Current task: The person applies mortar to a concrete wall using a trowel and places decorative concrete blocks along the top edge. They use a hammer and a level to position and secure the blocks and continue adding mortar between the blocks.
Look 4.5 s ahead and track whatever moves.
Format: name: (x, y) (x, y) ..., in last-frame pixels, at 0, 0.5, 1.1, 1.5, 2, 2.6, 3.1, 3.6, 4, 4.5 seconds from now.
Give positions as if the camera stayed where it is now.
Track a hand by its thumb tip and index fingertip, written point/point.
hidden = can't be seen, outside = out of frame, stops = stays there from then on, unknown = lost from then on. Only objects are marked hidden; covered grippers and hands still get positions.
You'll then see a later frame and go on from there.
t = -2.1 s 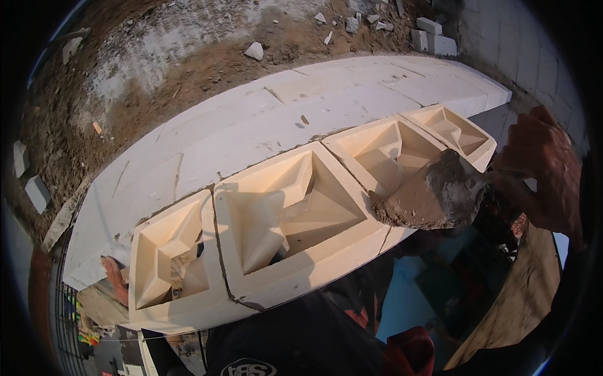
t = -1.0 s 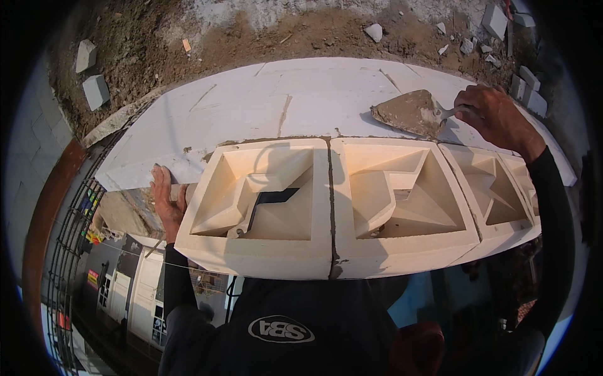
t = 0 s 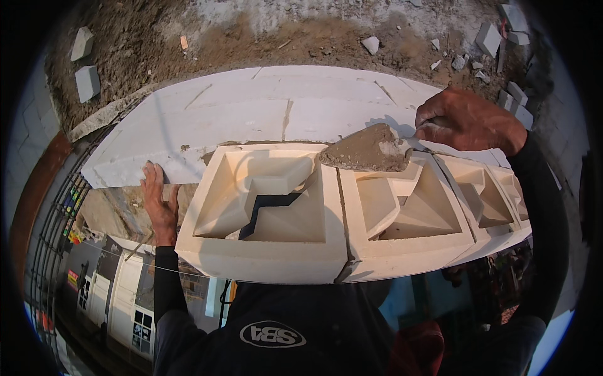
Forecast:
mortar-coated metal trowel: (372, 149) (444, 226) (386, 262) (235, 241) (264, 149) (276, 257) (250, 258) (253, 245) hidden hidden
mortar bucket with wire handle: hidden hidden (310, 149) (310, 149) (310, 149) (310, 149) (303, 135) (324, 170) (375, 220) (419, 200)
left hand: (175, 184)/(158, 164) (176, 173)/(160, 150) (156, 147)/(143, 135) (258, 189)/(239, 184) (344, 171)/(345, 165) (318, 136)/(307, 132) (297, 119)/(287, 109) (329, 175)/(317, 173) (385, 228)/(375, 224) (422, 218)/(414, 213)
right hand: (424, 129)/(427, 124) (513, 245)/(521, 223) (368, 273)/(361, 272) (233, 238)/(229, 238) (227, 225)/(220, 225) (269, 264)/(265, 265) (244, 268)/(240, 269) (247, 252)/(242, 252) (273, 236)/(262, 237) (332, 261)/(323, 258)

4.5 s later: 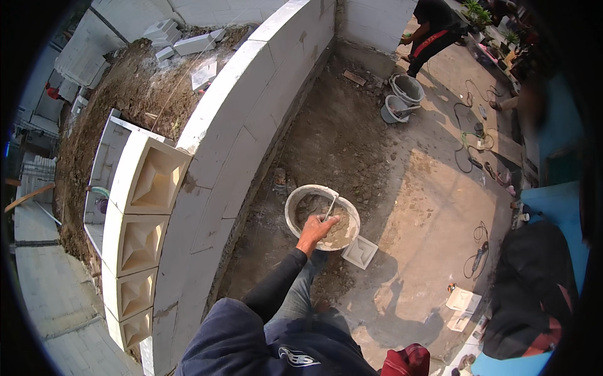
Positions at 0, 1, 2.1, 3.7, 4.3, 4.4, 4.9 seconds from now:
mortar-coated metal trowel: hidden (427, 222) (378, 156) (317, 162) (214, 121) (208, 124) (240, 140)
mortar bucket with wire handle: (322, 216) (316, 141) (307, 144) stops
left hand: (337, 217)/(331, 229) (314, 140)/(313, 151) (282, 266)/(273, 264) (320, 253)/(304, 254) (304, 236)/(280, 258) (305, 236)/(280, 255) (292, 240)/(267, 253)
right hand: (410, 343)/(401, 351) (430, 238)/(429, 243) (389, 165)/(393, 165) (336, 164)/(338, 169) (251, 128)/(243, 121) (239, 134)/(228, 123) (274, 145)/(255, 131)

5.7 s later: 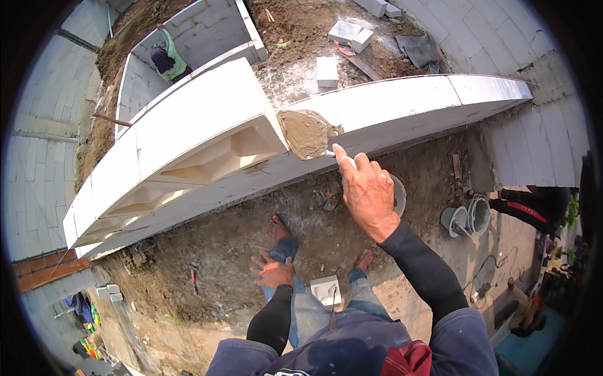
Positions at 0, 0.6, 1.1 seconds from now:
mortar-coated metal trowel: (307, 137) (328, 155) (356, 170)
right hand: (350, 174)/(340, 146) (329, 199)/(337, 178) (368, 219)/(370, 199)

